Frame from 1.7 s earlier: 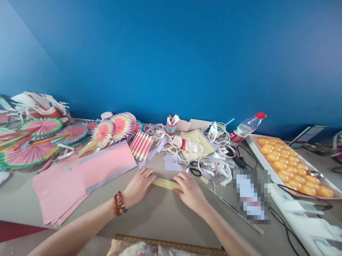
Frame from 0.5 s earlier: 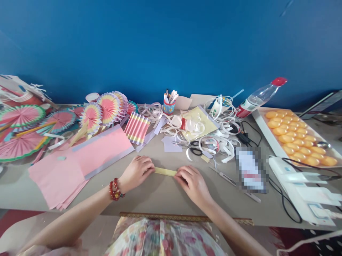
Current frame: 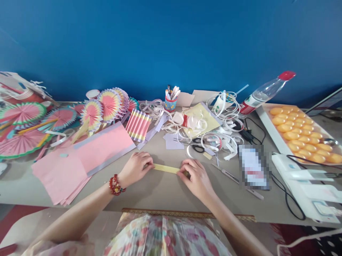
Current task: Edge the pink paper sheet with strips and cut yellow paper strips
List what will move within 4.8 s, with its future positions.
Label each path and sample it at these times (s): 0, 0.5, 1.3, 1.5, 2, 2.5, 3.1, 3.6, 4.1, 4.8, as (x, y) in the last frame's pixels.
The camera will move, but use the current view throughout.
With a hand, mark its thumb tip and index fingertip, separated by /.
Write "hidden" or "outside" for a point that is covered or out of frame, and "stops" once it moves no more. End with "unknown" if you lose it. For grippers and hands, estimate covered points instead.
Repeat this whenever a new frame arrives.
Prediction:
left hand: (154, 164)/(150, 167) (154, 164)/(151, 167) (154, 163)/(150, 167) (154, 164)/(149, 165) (150, 164)/(147, 164) (143, 164)/(147, 159) (168, 202)/(169, 167) (169, 204)/(171, 169) unknown
right hand: (180, 171)/(182, 174) (180, 170)/(183, 174) (180, 170)/(183, 172) (179, 170)/(183, 172) (180, 170)/(184, 172) (180, 170)/(184, 172) (180, 169)/(184, 172) (181, 169)/(184, 172) (191, 173)/(185, 173) (179, 188)/(176, 169)

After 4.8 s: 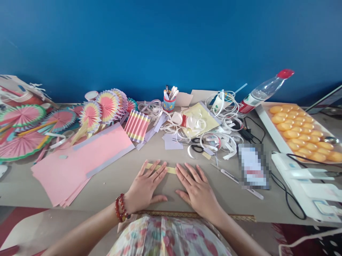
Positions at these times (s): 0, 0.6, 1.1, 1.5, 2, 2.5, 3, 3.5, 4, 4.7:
folded yellow paper strip: (168, 170) (166, 170) (171, 171) (170, 167) (168, 166) (161, 166) (160, 164) hidden hidden (161, 165)
long slim craft knife: (237, 181) (232, 178) (228, 175) (218, 172) (193, 170) (191, 170) (189, 171) (189, 172) (186, 172) (184, 173)
left hand: (168, 199)/(169, 169) (151, 187)/(150, 166) (167, 176)/(170, 171) (166, 167)/(168, 167) (166, 167)/(169, 165) (176, 194)/(182, 167) (176, 196)/(182, 165) unknown
right hand: (178, 188)/(175, 169) (183, 188)/(182, 169) (235, 186)/(233, 176) (226, 179)/(220, 172) (204, 174)/(194, 169) (200, 174)/(192, 169) (199, 175)/(190, 170) (198, 177)/(188, 171) (195, 178)/(187, 171) (193, 178)/(183, 172)

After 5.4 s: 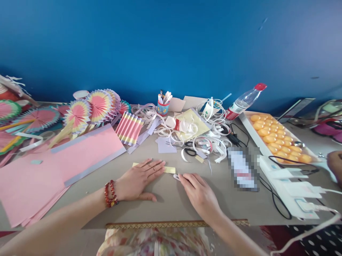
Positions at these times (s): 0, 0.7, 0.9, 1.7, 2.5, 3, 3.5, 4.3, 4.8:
long slim craft knife: (177, 177) (174, 178) (170, 176) (166, 175) (163, 175) (161, 175) (157, 174) (160, 171) (156, 173)
right hand: (185, 182)/(177, 176) (181, 182)/(173, 175) (179, 182)/(171, 176) (175, 181)/(167, 175) (170, 180)/(163, 177) (169, 180)/(162, 174) (165, 180)/(158, 174) (168, 177)/(161, 171) (163, 178)/(157, 172)

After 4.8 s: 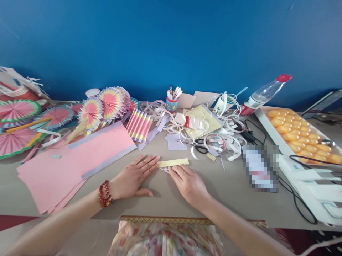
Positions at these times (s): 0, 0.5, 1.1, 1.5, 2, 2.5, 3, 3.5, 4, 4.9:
folded yellow paper strip: (167, 164) (166, 164) (167, 164) (167, 164) (167, 164) (167, 163) (167, 164) (171, 168) (173, 168) (171, 153)
long slim craft knife: (167, 170) (164, 170) (160, 171) (159, 171) (160, 171) (158, 171) (152, 180) (196, 172) (200, 173) (208, 169)
left hand: (153, 196)/(162, 164) (146, 191)/(156, 163) (145, 193)/(155, 164) (142, 168)/(154, 161) (146, 166)/(159, 167) (146, 164)/(159, 168) (146, 163)/(158, 168) (161, 169)/(159, 166) (159, 161)/(157, 164) (163, 152)/(165, 154)
right hand: (174, 175)/(168, 169) (172, 175)/(165, 171) (168, 175)/(161, 171) (168, 176)/(161, 172) (167, 175)/(161, 172) (166, 176)/(160, 172) (159, 185)/(155, 181) (210, 178)/(199, 171) (213, 179)/(203, 173) (218, 177)/(210, 170)

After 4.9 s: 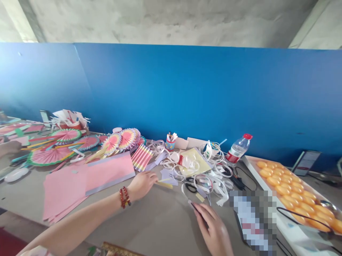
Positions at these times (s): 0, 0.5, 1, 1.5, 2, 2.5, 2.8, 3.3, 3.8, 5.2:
folded yellow paper strip: (162, 184) (160, 185) (159, 205) (161, 197) (162, 199) (162, 198) (162, 198) (156, 194) stops
long slim craft knife: (191, 203) (191, 201) (190, 204) (189, 203) (185, 205) (183, 206) (183, 206) (181, 207) (180, 208) (173, 208)
left hand: (155, 181)/(157, 184) (153, 186)/(154, 189) (158, 207)/(160, 199) (158, 201)/(161, 198) (157, 199)/(162, 197) (157, 198)/(162, 197) (157, 198)/(163, 196) (159, 202)/(168, 198) (160, 225)/(173, 198) (155, 224)/(166, 199)
right hand: (199, 213)/(193, 205) (199, 210)/(194, 203) (197, 211)/(192, 204) (197, 212)/(190, 204) (195, 215)/(188, 207) (193, 214)/(185, 206) (193, 214)/(185, 208) (191, 213)/(183, 207) (189, 212)/(181, 206) (181, 214)/(174, 209)

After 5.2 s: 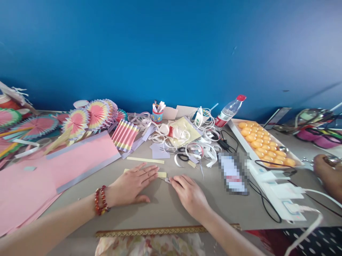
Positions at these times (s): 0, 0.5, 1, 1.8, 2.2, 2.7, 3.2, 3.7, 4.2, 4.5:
long slim craft knife: (168, 181) (168, 181) (165, 180) (161, 180) (159, 180) (159, 180) (152, 179) (150, 179) (144, 179) (142, 179)
left hand: (152, 202)/(161, 175) (142, 204)/(153, 175) (142, 204)/(154, 175) unknown
right hand: (176, 185)/(170, 181) (177, 185)/(169, 180) (173, 185)/(166, 180) (172, 187)/(163, 180) (168, 187)/(159, 180) (168, 186)/(160, 180) (160, 186)/(153, 179) (159, 185)/(151, 180) (151, 185)/(144, 179) (150, 184)/(143, 179)

